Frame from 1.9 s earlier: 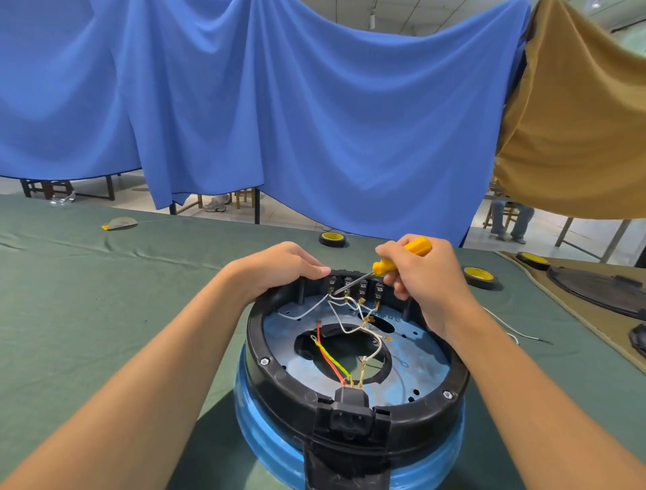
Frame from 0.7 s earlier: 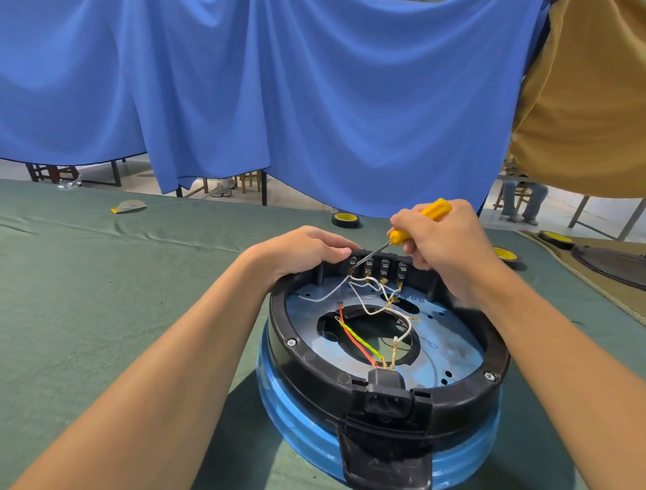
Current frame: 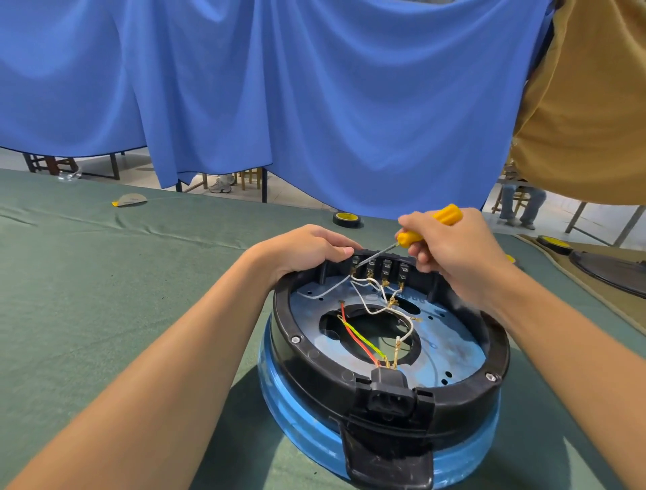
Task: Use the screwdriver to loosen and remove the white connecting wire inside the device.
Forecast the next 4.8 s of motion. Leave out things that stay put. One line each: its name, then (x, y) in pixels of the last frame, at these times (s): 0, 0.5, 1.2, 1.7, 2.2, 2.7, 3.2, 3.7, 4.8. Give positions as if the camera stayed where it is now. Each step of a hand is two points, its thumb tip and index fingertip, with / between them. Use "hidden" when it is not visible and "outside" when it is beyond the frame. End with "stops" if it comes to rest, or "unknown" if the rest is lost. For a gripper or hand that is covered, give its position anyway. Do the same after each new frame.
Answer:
yellow-handled screwdriver: (408, 238) (402, 231) (465, 255) (466, 257) (527, 222) (549, 270) (626, 345) (599, 337) (507, 228)
black and blue electric cooker base: (385, 361) (384, 363) (385, 365) (385, 365) (385, 365) (385, 365) (385, 365) (385, 365) (377, 376)
white connecting wire with brass terminals: (343, 282) (343, 282) (343, 282) (364, 290) (411, 243) (464, 242) (537, 304) (531, 350) (546, 366)
left hand: (348, 250)/(362, 253) (348, 251)/(363, 253) (364, 249)/(363, 245) (375, 288)/(372, 283) (409, 238)/(400, 240) (457, 230)/(445, 232) (444, 309)/(424, 260) (440, 309)/(424, 259) (375, 257)/(379, 255)
right hand: (401, 220)/(401, 243) (399, 225)/(408, 226) (464, 228)/(453, 253) (469, 237)/(455, 256) (532, 164)/(529, 211) (466, 244)/(468, 264) (559, 311)/(571, 321) (564, 334)/(566, 345) (530, 165)/(481, 205)

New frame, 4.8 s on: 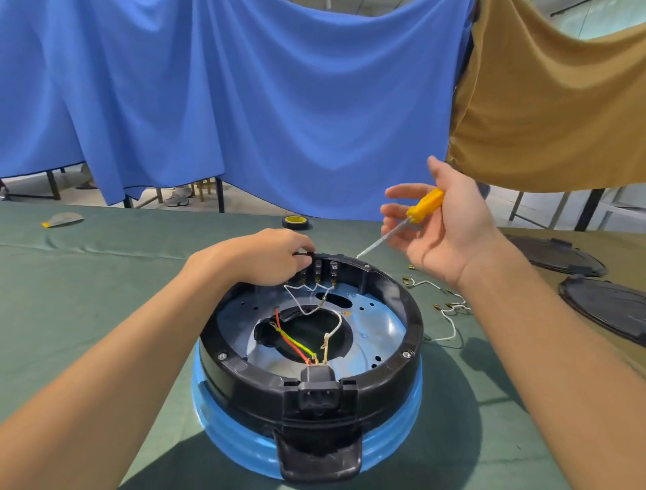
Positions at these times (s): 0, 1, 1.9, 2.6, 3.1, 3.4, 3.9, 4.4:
yellow-handled screwdriver: (412, 217) (377, 248) (375, 250) (379, 246) (378, 246) (365, 233) (381, 257) (379, 258)
black and blue electric cooker base: (310, 362) (320, 371) stops
left hand: (309, 254)/(316, 252) (340, 248)/(308, 263) (333, 250)/(304, 256) stops
right hand: (425, 162)/(387, 199) (378, 229)/(379, 250) (374, 238)/(373, 257) (378, 234)/(380, 246) (377, 233)/(379, 245) (365, 225)/(376, 221) (381, 235)/(380, 262) (379, 236)/(375, 264)

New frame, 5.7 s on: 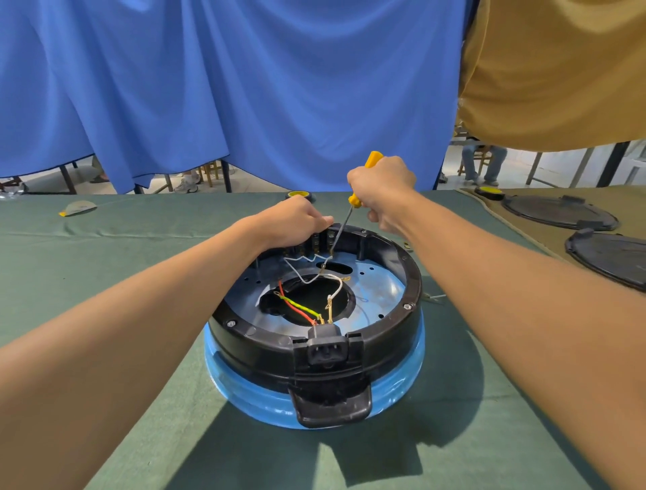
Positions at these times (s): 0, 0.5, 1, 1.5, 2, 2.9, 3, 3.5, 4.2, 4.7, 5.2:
yellow-handled screwdriver: (356, 199) (370, 207) (368, 207) (362, 210) (357, 205) (348, 210) (348, 210) (347, 200) (360, 211) (360, 215) (358, 210)
black and blue electric cooker base: (316, 323) (317, 328) (321, 330) (320, 323) (322, 328) (326, 332) (328, 334) stops
left hand: (331, 215)/(303, 226) (333, 215)/(301, 225) (332, 216)/(303, 229) (332, 216)/(303, 223) (333, 216)/(306, 232) (311, 221)/(318, 231) (311, 223)/(318, 231) (310, 221)/(319, 230) (311, 225)/(330, 231) stops
right hand: (366, 183)/(372, 177) (376, 190)/(389, 195) (371, 189)/(382, 196) (363, 197)/(373, 194) (354, 184)/(360, 207) (346, 189)/(357, 214) (345, 190)/(357, 213) (346, 192)/(353, 192) (354, 196)/(354, 216) (355, 198)/(361, 218) (353, 192)/(355, 216)

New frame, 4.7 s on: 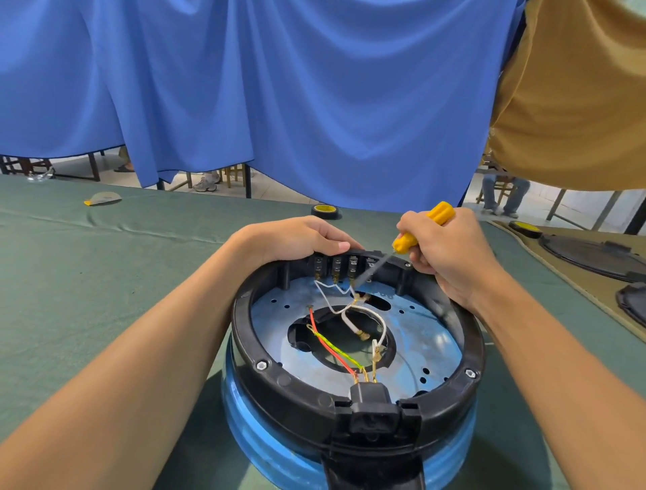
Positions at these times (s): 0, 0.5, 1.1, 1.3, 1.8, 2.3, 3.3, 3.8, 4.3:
yellow-handled screwdriver: (404, 243) (401, 238) (397, 237) (379, 233) (380, 238) (381, 240) (380, 225) (388, 247) (389, 250)
left hand: (344, 247)/(364, 255) (345, 245)/(364, 253) (338, 247)/(343, 251) (332, 250)/(342, 250) (332, 250)/(341, 250) (332, 248)/(339, 250) (332, 250)/(342, 251) stops
right hand: (399, 224)/(404, 247) (399, 218)/(397, 243) (393, 214)/(397, 243) (372, 202)/(379, 235) (375, 205)/(370, 241) (381, 215)/(372, 241) (377, 212)/(383, 221) (380, 228)/(388, 236) (386, 234)/(395, 254)

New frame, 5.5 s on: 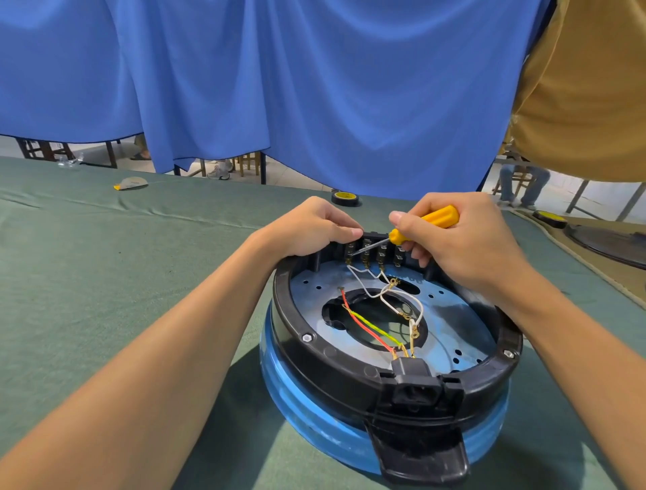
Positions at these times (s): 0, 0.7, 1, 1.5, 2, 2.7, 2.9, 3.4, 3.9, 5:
yellow-handled screwdriver: (402, 234) (394, 212) (398, 226) (416, 228) (474, 247) (456, 232) (462, 228) (451, 226) (473, 227) (488, 281)
black and blue electric cooker base: (392, 350) (392, 349) (393, 350) (393, 349) (374, 319) (369, 298) (370, 293) (368, 292) (360, 294) (369, 303)
left hand: (361, 231)/(366, 233) (359, 231)/(366, 234) (359, 231)/(365, 233) (360, 233)/(366, 235) (339, 220)/(344, 225) (306, 217)/(298, 218) (304, 215)/(289, 215) (363, 237)/(345, 214) (383, 220)/(351, 204) (440, 241)/(423, 214)
right hand: (391, 211)/(399, 231) (388, 201)/(393, 215) (394, 209)/(406, 231) (411, 209)/(425, 231) (482, 215)/(473, 249) (478, 201)/(458, 232) (479, 194)/(462, 225) (476, 192)/(454, 225) (494, 193)/(473, 222) (478, 263)/(479, 272)

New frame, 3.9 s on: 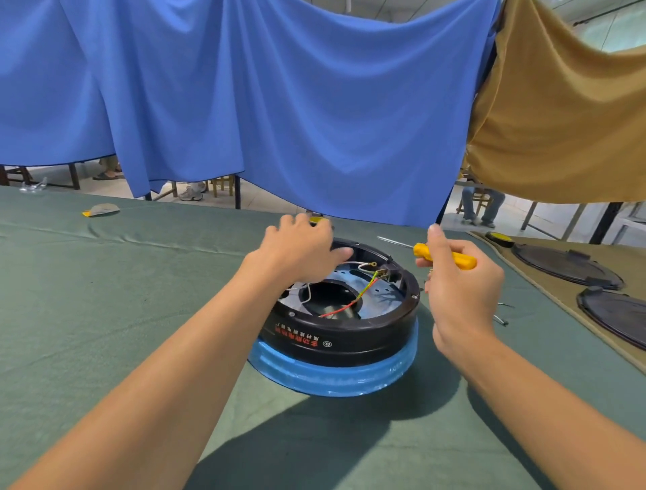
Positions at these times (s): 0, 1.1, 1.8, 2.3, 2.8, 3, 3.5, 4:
yellow-handled screwdriver: (426, 252) (439, 299) (434, 291) (429, 283) (430, 297) (428, 298) (440, 285) (430, 295)
left hand: (350, 246)/(321, 230) (399, 264)/(386, 239) (390, 256)/(398, 263) (390, 256)/(396, 263) stops
right hand: (441, 223)/(426, 248) (430, 283)/(432, 291) (428, 274)/(433, 294) (429, 267)/(430, 284) (433, 276)/(436, 301) (431, 278)/(437, 302) (446, 272)/(440, 288) (433, 276)/(438, 301)

